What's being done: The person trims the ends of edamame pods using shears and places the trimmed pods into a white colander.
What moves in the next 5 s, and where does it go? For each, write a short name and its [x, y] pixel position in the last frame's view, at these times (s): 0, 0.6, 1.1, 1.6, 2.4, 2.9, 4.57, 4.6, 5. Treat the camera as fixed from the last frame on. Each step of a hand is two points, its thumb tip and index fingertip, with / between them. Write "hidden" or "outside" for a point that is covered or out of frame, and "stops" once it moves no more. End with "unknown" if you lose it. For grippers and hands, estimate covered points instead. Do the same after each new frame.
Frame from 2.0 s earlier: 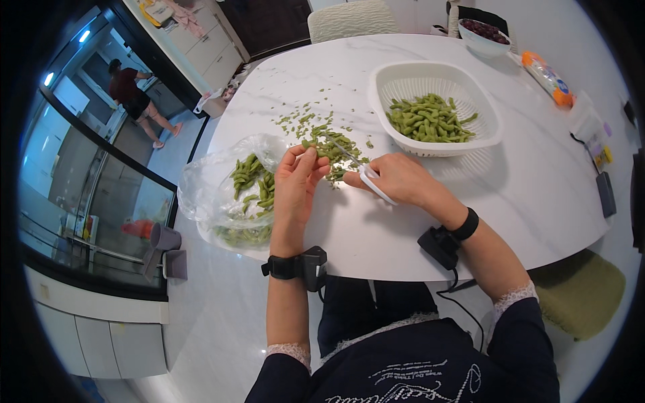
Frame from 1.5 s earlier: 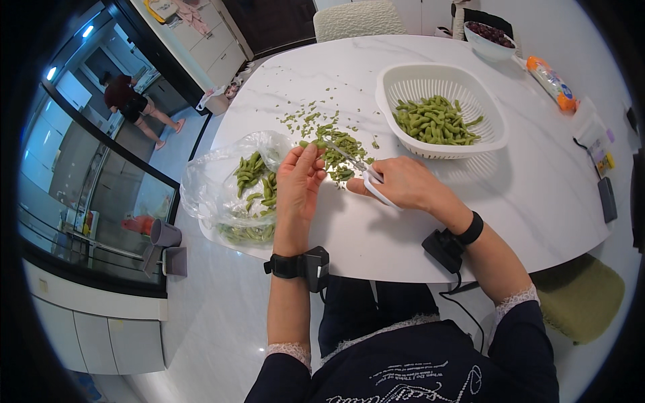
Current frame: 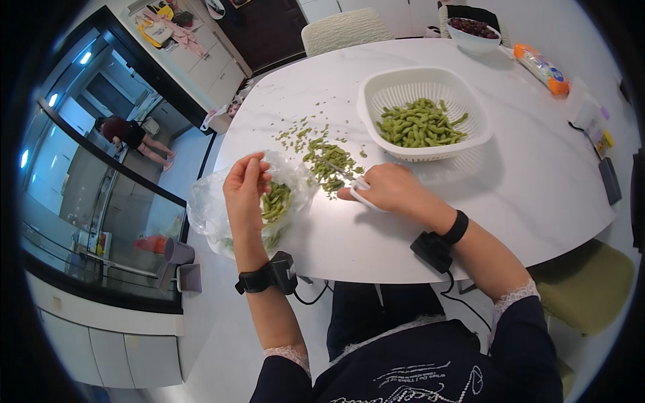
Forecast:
green edamame pod: hidden [260, 183] [294, 172] [306, 160] [311, 160] [306, 157] hidden hidden hidden
green edamame pod: hidden hidden hidden hidden hidden hidden [245, 193] [245, 193] [282, 169]
left hand: [257, 160]/[264, 155] [256, 187]/[259, 184] [284, 166]/[287, 162] [304, 165]/[301, 147] [306, 161]/[306, 158] [300, 162]/[303, 159] [256, 191]/[253, 190] [252, 192]/[248, 191] [275, 176]/[276, 174]

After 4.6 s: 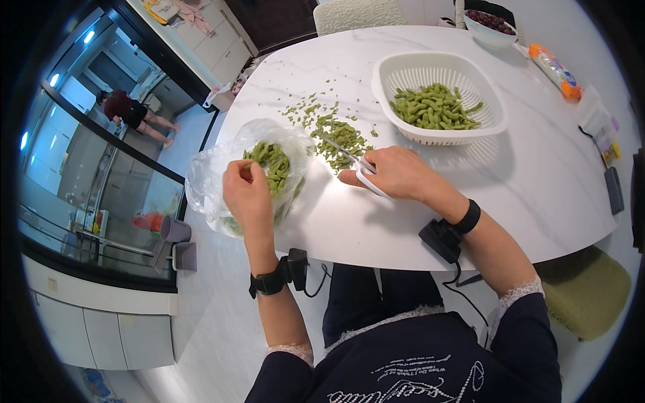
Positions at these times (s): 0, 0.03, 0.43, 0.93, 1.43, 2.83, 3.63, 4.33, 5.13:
green edamame pod: [248, 167] [248, 167] [289, 142] [308, 144] [319, 146] hidden hidden hidden hidden
green edamame pod: hidden hidden hidden hidden hidden hidden hidden [293, 130] [319, 135]
left hand: [260, 165]/[256, 165] [255, 166]/[251, 165] [282, 149]/[283, 147] [309, 145]/[310, 144] [318, 151]/[323, 148] [247, 134]/[255, 131] [269, 154]/[257, 140] [289, 135]/[277, 129] [312, 135]/[306, 131]

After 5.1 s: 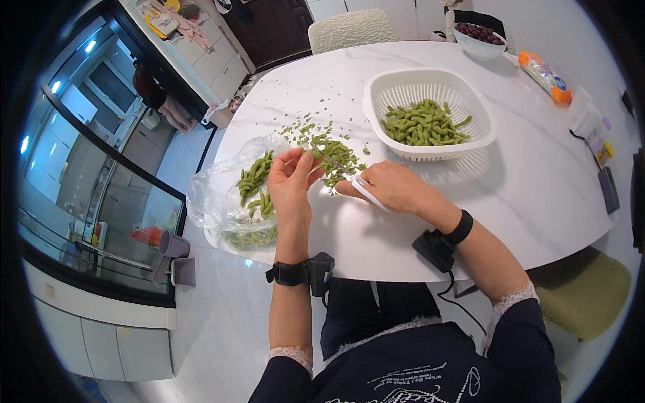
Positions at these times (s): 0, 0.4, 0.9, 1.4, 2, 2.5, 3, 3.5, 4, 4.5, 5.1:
green edamame pod: hidden hidden hidden hidden hidden hidden hidden hidden [263, 177] [314, 160] [313, 166]
left hand: [307, 154]/[302, 151] [306, 159]/[303, 149] [313, 159]/[307, 151] [319, 158]/[311, 150] [322, 161]/[313, 154] [309, 158]/[304, 148] [347, 116]/[354, 103] [274, 190]/[271, 182] [268, 175]/[267, 173] [317, 165]/[313, 165] [314, 172]/[314, 167]

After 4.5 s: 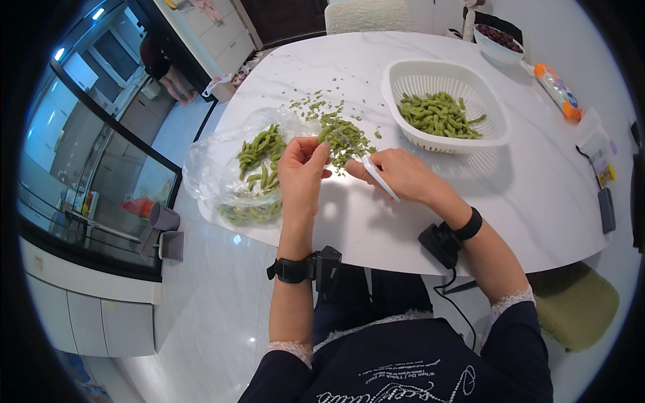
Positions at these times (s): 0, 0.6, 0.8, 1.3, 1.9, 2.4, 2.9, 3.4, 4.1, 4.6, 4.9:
white-handled kitchen shears: [365, 159] [368, 165] [366, 165] [365, 169] [361, 167] [363, 166] [369, 166] [370, 165] [361, 184] [363, 182] [363, 178]
green edamame pod: [324, 137] [322, 144] [313, 144] [323, 147] [333, 122] hidden hidden hidden hidden hidden hidden
green edamame pod: hidden hidden hidden hidden hidden hidden [281, 169] [277, 159] [312, 169] [317, 167] [312, 173]
left hand: [326, 143]/[322, 142] [323, 150]/[322, 145] [313, 145]/[313, 143] [319, 147]/[323, 149] [331, 120]/[331, 121] [335, 111]/[345, 98] [283, 169]/[280, 158] [273, 156]/[276, 150] [306, 169]/[309, 165] [311, 167]/[317, 163] [313, 167]/[316, 158]
right hand: [350, 169]/[387, 184] [355, 174]/[395, 187] [353, 177]/[392, 186] [351, 180]/[389, 187] [354, 183]/[386, 179] [355, 177]/[389, 177] [357, 180]/[400, 180] [359, 178]/[397, 181] [351, 199]/[391, 195] [352, 197]/[391, 192] [352, 194]/[392, 191]

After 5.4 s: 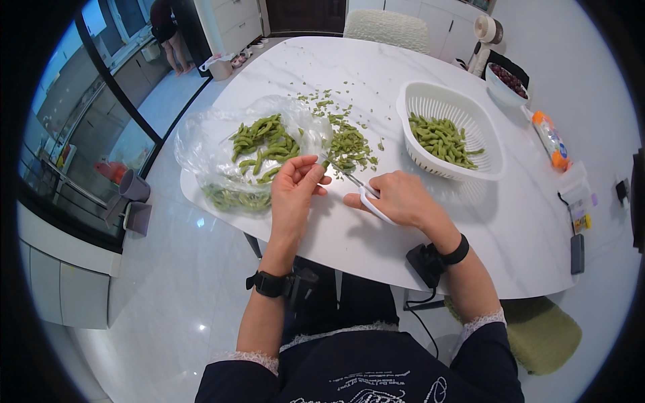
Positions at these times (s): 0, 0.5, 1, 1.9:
left hand: [319, 167]/[317, 159] [316, 165]/[314, 160] [397, 128]/[404, 118] [299, 151]/[297, 144]
right hand: [349, 201]/[385, 203] [355, 192]/[390, 198] [351, 195]/[378, 190] [355, 191]/[388, 198]

